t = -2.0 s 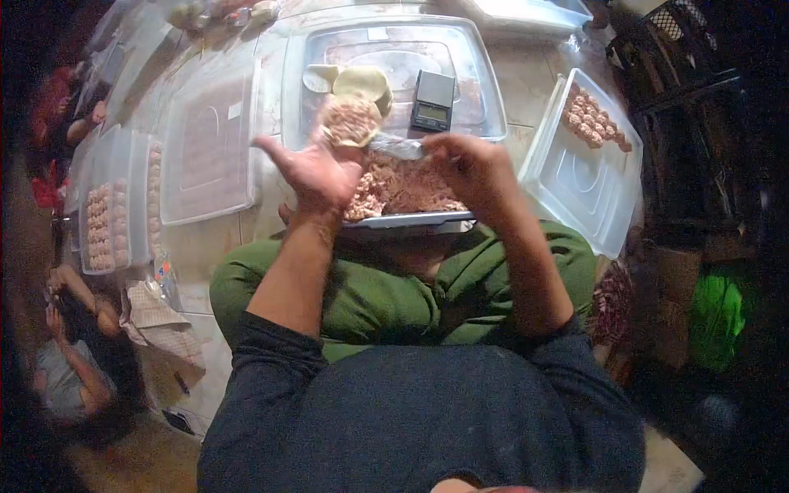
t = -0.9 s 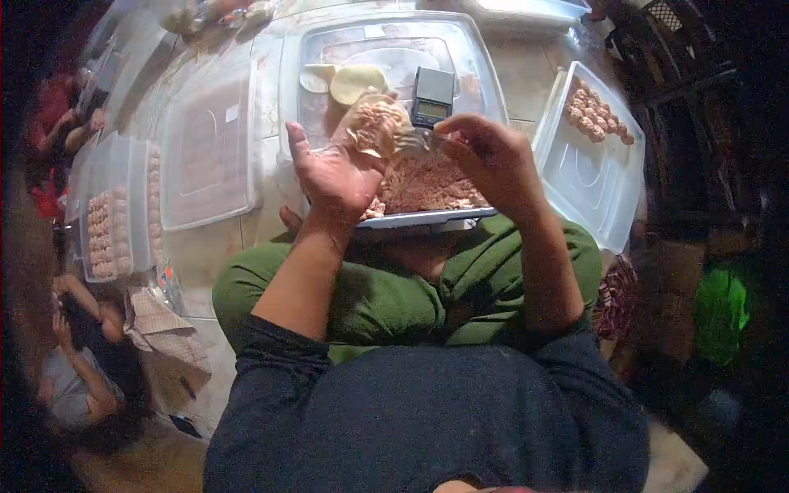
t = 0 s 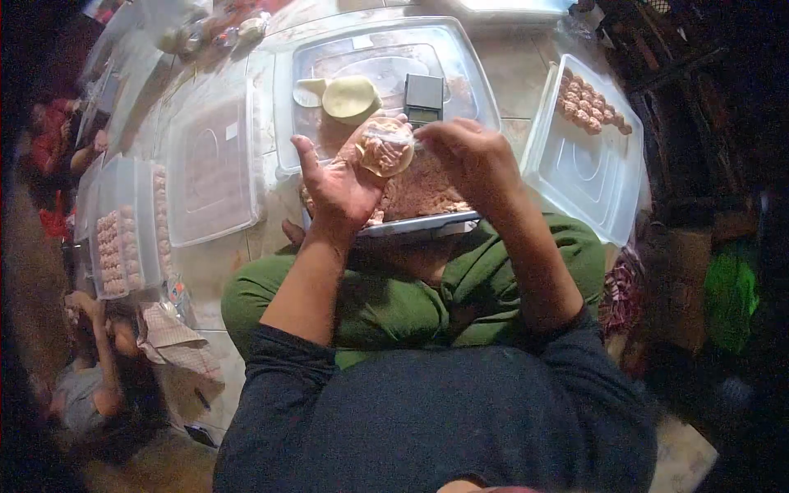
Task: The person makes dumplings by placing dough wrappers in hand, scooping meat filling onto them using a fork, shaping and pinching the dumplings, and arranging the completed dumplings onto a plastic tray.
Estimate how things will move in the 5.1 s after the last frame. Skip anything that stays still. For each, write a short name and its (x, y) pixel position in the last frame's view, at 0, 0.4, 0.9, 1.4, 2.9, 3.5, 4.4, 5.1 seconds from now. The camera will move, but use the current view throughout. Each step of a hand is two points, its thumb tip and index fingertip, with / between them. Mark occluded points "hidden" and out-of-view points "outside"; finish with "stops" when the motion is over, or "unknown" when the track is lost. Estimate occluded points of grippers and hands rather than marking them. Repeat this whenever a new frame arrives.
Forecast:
metal fork: (417, 139) (421, 137) (465, 154) (443, 150) (427, 151) (408, 174) hidden (418, 166)
dumpling wrapper with meat filling: (386, 148) (388, 149) (416, 196) (389, 172) (385, 145) (339, 156) (337, 153) (369, 159)
left hand: (289, 137)/(386, 118) (286, 136)/(389, 115) (334, 137)/(419, 141) (415, 192)/(410, 130) (414, 164)/(298, 101) (416, 181)/(288, 122) (403, 170)/(298, 91) (398, 167)/(378, 156)
right hand: (434, 147)/(431, 136) (442, 144)/(439, 131) (438, 172)/(432, 175) (433, 151)/(413, 149) (411, 170)/(398, 146) (389, 192)/(383, 170) (399, 176)/(392, 169) (435, 169)/(431, 154)

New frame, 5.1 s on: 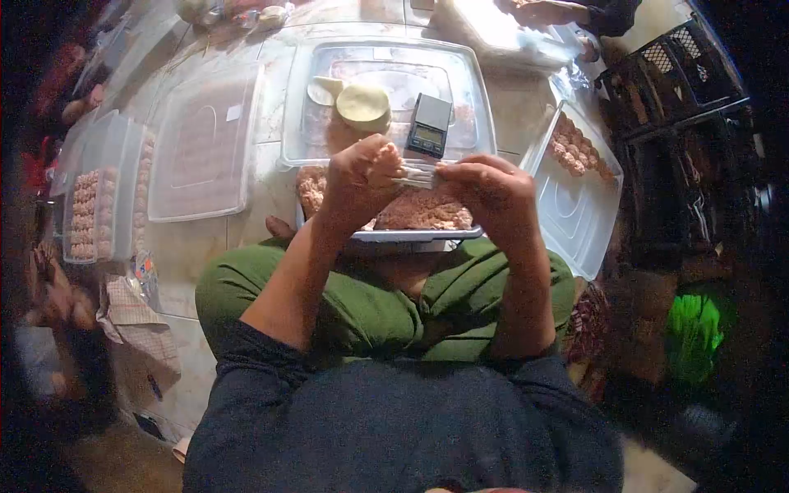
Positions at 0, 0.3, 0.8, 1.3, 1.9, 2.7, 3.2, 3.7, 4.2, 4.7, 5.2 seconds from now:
metal fork: (434, 177) (418, 181) (400, 173) (430, 158) (422, 167) (438, 153) (412, 164) (421, 172) (416, 167) (428, 158) (425, 157)
dumpling wrapper with meat filling: (385, 164) (380, 167) (372, 164) (376, 161) (376, 161) (364, 148) (366, 159) (373, 162) (369, 149) (374, 155) (371, 142)
left hand: (410, 176)/(393, 163) (411, 175)/(388, 164) (395, 155)/(375, 110) (406, 168)/(388, 154) (408, 161)/(363, 95) (398, 158)/(369, 107) (394, 154)/(383, 142) (399, 160)/(382, 146) (395, 154)/(355, 90) (387, 156)/(381, 144) (406, 149)/(331, 82)
right hand: (449, 183)/(448, 169) (427, 189)/(424, 175) (408, 194)/(402, 171) (444, 170)/(432, 154) (434, 182)/(425, 165) (449, 166)/(445, 148) (426, 178)/(418, 157) (439, 175)/(432, 159) (420, 178)/(410, 165) (437, 168)/(434, 156) (437, 174)/(431, 154)

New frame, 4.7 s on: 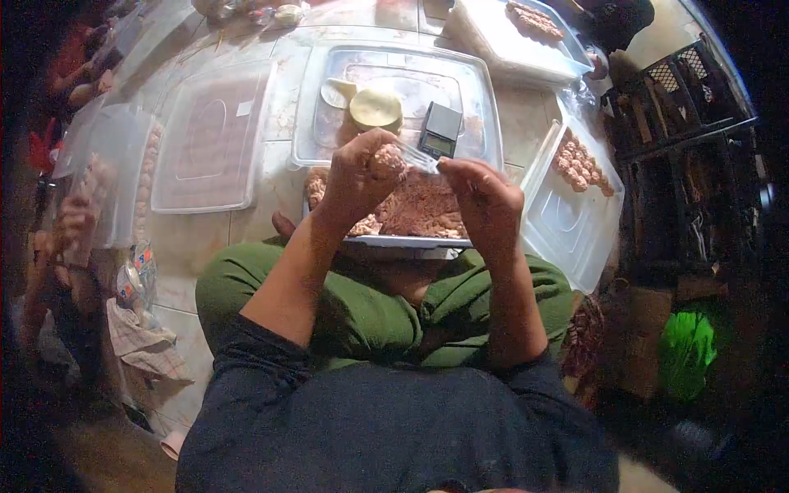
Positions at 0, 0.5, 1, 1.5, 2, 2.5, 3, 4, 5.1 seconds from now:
metal fork: (438, 166) (434, 165) (433, 166) (439, 182) (444, 197) (449, 211) stops
dumpling wrapper with meat filling: (387, 160) (387, 147) (378, 156) (397, 173) (482, 237) (605, 214) (616, 191) (613, 201) (609, 192)
left hand: (400, 162)/(395, 149) (420, 156)/(351, 84) (407, 160)/(391, 144) (426, 195)/(389, 107) (447, 221)/(447, 161) (467, 228)/(470, 196) (460, 204)/(455, 177) (458, 210)/(455, 188) (427, 161)/(427, 154)
right hand: (449, 176)/(447, 164) (447, 183)/(443, 163) (441, 182)/(435, 166) (452, 203)/(459, 164) (464, 243)/(486, 192) (596, 215)/(601, 212) (594, 186)/(616, 181) (592, 189)/(611, 194) (588, 198)/(606, 189)

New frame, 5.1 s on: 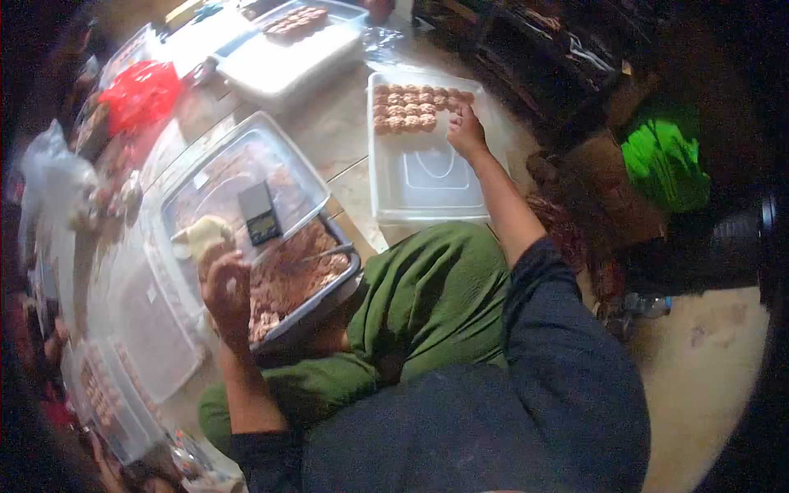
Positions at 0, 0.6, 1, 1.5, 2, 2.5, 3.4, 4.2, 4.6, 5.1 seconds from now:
metal fork: (325, 254) (325, 254) hidden hidden hidden hidden (262, 280) (268, 236) (260, 241) (248, 248)
round dumpling wrapper: (182, 244) (182, 244) (197, 249) (221, 256) (198, 270) (185, 275) (191, 277) (211, 271) (202, 277) (194, 276)
left hand: (242, 262)/(235, 260) (197, 266)/(180, 251) (152, 277)/(137, 279) (206, 273)/(205, 253) (176, 279)/(177, 266) (166, 277)/(170, 263) (167, 283)/(177, 262) (182, 281)/(195, 259) (179, 276)/(184, 260) (157, 286)/(173, 263)
right hand: (442, 127)/(453, 104) (198, 240)/(187, 230) (184, 237)/(184, 231) (222, 282)/(217, 247) (308, 261)/(305, 257) (282, 274)/(283, 269) (258, 284)/(260, 281) (271, 250)/(274, 238) (293, 268)/(296, 267) (282, 285)/(287, 277)

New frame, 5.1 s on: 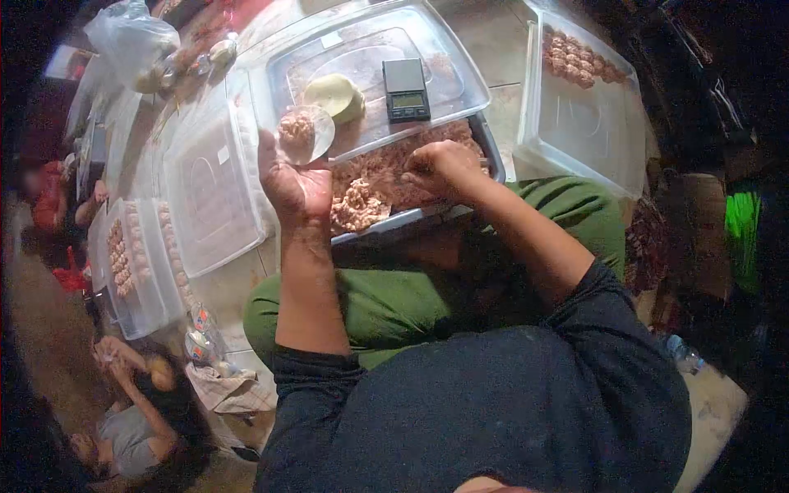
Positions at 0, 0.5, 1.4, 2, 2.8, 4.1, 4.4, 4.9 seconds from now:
metal fork: (398, 117) (383, 119) (376, 123) (393, 127) hidden (417, 125) (390, 157) (416, 128)
round dumpling wrapper: (304, 133) (343, 134) (325, 136) (321, 138) (289, 137) (372, 148) (364, 147) (369, 152)
left hand: (255, 130)/(284, 110) (268, 136)/(326, 102) (263, 137)/(319, 108) (252, 144)/(317, 111) (222, 151)/(284, 111) (332, 129)/(367, 111) (325, 133)/(349, 113) (285, 139)/(366, 113)
right hand: (409, 176)/(416, 169) (408, 137)/(381, 118) (403, 140)/(375, 126) (424, 141)/(397, 126) (430, 177)/(438, 170) (440, 133)/(424, 122) (411, 162)/(398, 154) (436, 131)/(425, 124)

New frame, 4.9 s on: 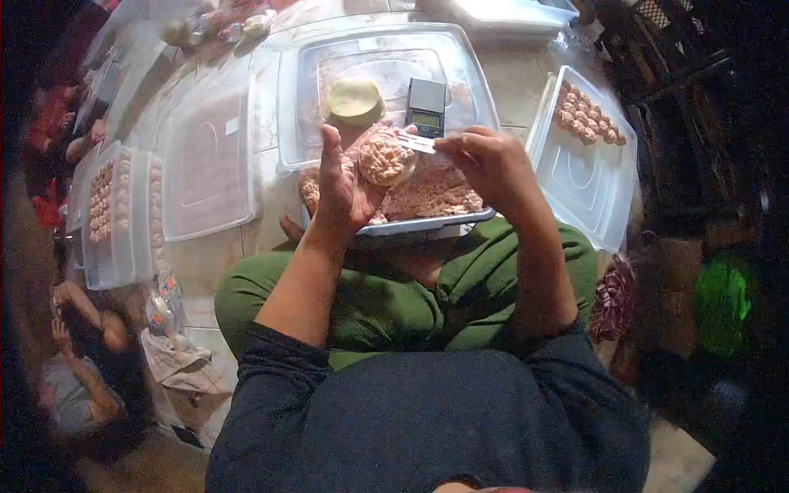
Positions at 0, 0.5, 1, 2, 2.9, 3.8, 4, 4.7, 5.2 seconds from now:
metal fork: (435, 145) (453, 126) (467, 126) hidden hidden hidden hidden (401, 148) (400, 155)
round dumpling wrapper: (387, 157) (380, 154) (411, 139) (351, 153) (380, 159) (337, 150) (319, 146) (357, 154) (365, 147)
left hand: (316, 122)/(392, 120) (308, 122)/(389, 115) (375, 167)/(372, 100) (406, 169)/(329, 81) (400, 151)/(282, 95) (404, 156)/(298, 96) (395, 155)/(274, 103) (407, 167)/(379, 118) (381, 149)/(370, 141)
right hand: (452, 152)/(444, 144) (449, 142)/(445, 115) (452, 127)/(439, 132) (402, 184)/(392, 166) (411, 170)/(396, 147) (385, 186)/(376, 159) (384, 188)/(381, 166) (426, 160)/(412, 140) (421, 165)/(412, 146)

